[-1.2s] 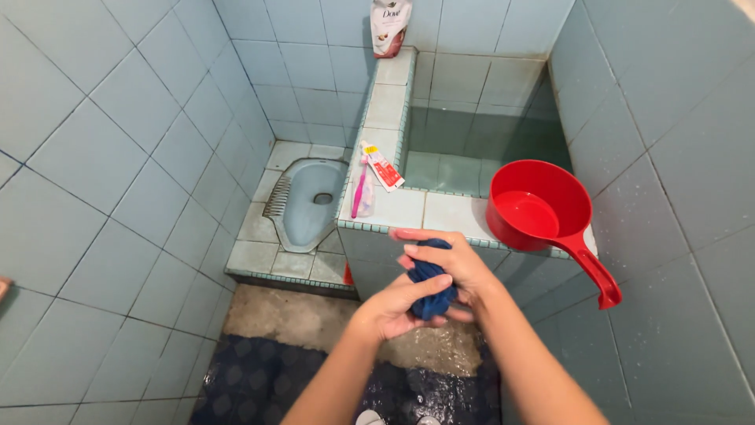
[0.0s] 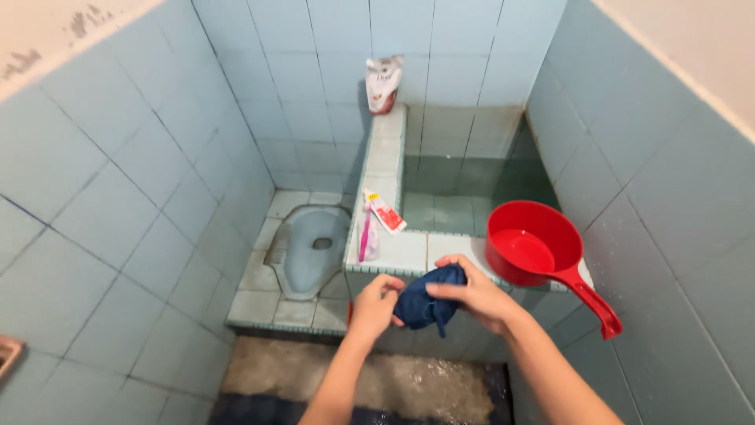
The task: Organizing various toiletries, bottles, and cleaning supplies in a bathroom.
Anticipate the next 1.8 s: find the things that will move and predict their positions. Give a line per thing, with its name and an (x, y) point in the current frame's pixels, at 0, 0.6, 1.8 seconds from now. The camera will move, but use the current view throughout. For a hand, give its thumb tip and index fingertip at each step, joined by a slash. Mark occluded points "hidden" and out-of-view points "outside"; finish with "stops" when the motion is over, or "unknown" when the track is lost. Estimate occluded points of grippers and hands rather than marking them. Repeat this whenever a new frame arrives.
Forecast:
dark blue cloth: (427, 300) (417, 283) (411, 261)
left hand: (393, 296)/(402, 287) (383, 255)/(379, 243) (382, 241)/(370, 227)
right hand: (435, 292)/(437, 267) (441, 300)/(423, 268) (428, 237)/(427, 234)

